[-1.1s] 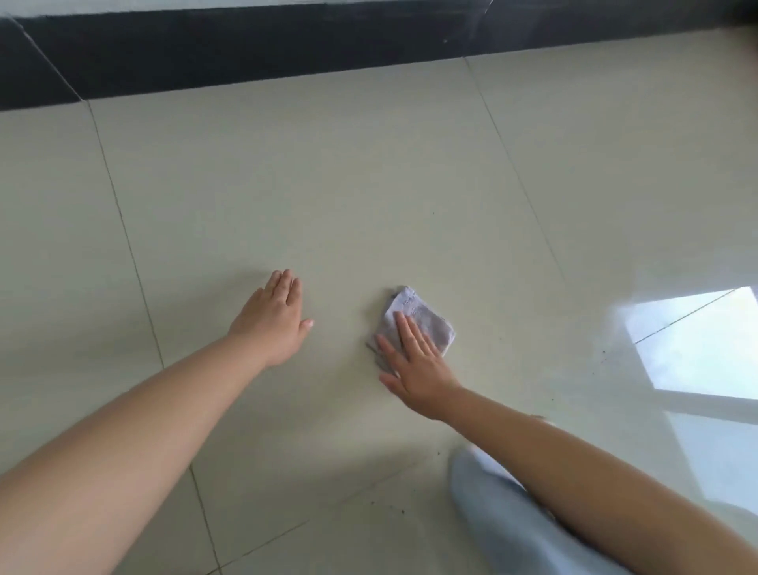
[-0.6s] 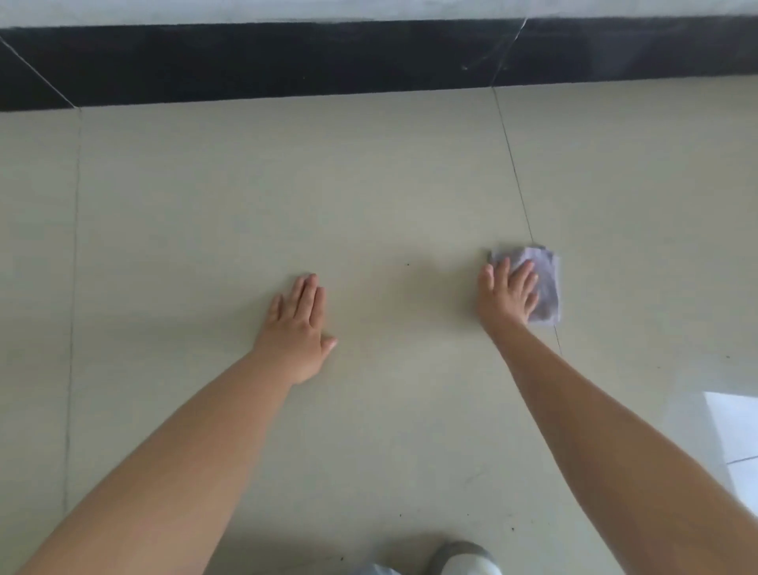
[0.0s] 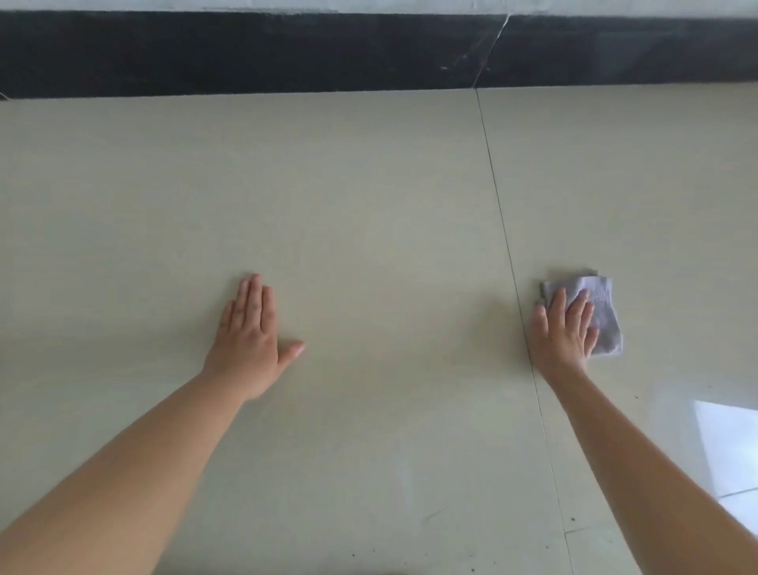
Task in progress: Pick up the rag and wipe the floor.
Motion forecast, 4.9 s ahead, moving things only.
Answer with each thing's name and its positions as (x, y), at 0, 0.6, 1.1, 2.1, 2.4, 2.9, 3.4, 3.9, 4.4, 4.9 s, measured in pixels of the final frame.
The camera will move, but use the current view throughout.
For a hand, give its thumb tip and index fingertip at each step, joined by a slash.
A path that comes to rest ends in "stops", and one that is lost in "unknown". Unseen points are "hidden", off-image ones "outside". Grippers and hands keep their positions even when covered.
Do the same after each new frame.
light purple rag: (583, 314) (514, 273) (340, 207) (465, 431) (552, 402) (509, 471) (511, 482) (662, 398) (567, 239) (544, 390)
left hand: (300, 340)/(262, 283) (293, 361)/(251, 307) (295, 361)/(255, 318) (315, 364)/(306, 306) (337, 380)/(329, 324) (375, 356)/(372, 305) (457, 362)/(454, 307) (474, 338)/(451, 288) (452, 333)/(449, 284) (447, 330)/(452, 282)
right hand: (539, 302)/(563, 283) (472, 282)/(489, 259) (309, 236)/(312, 204) (427, 484)/(436, 413) (512, 402)/(527, 373) (477, 501)/(486, 453) (479, 518)/(469, 457) (616, 389)/(612, 351) (534, 245)/(521, 220) (535, 427)/(508, 390)

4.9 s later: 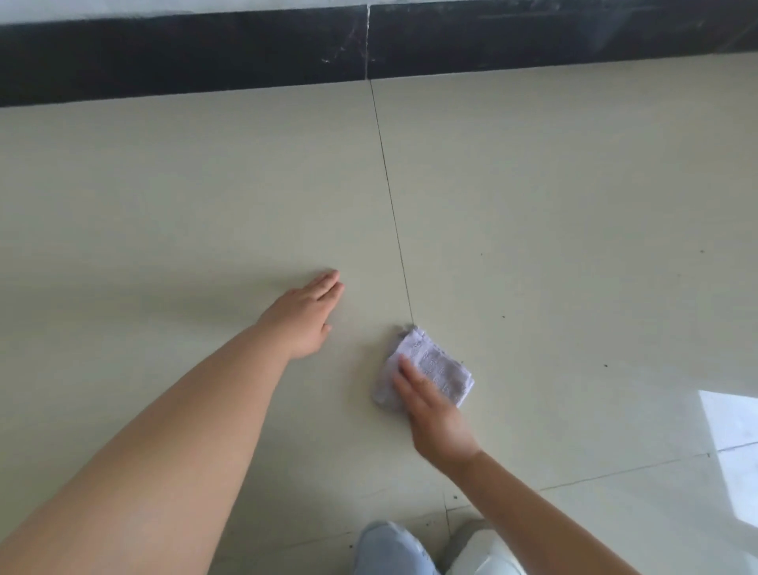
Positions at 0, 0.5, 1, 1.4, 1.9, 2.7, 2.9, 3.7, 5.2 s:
light purple rag: (424, 372) (367, 518) hidden hidden hidden hidden hidden hidden hidden
left hand: (329, 316)/(339, 270) (244, 424)/(266, 385) unknown
right hand: (412, 408)/(391, 373) (389, 504)/(373, 528) unknown

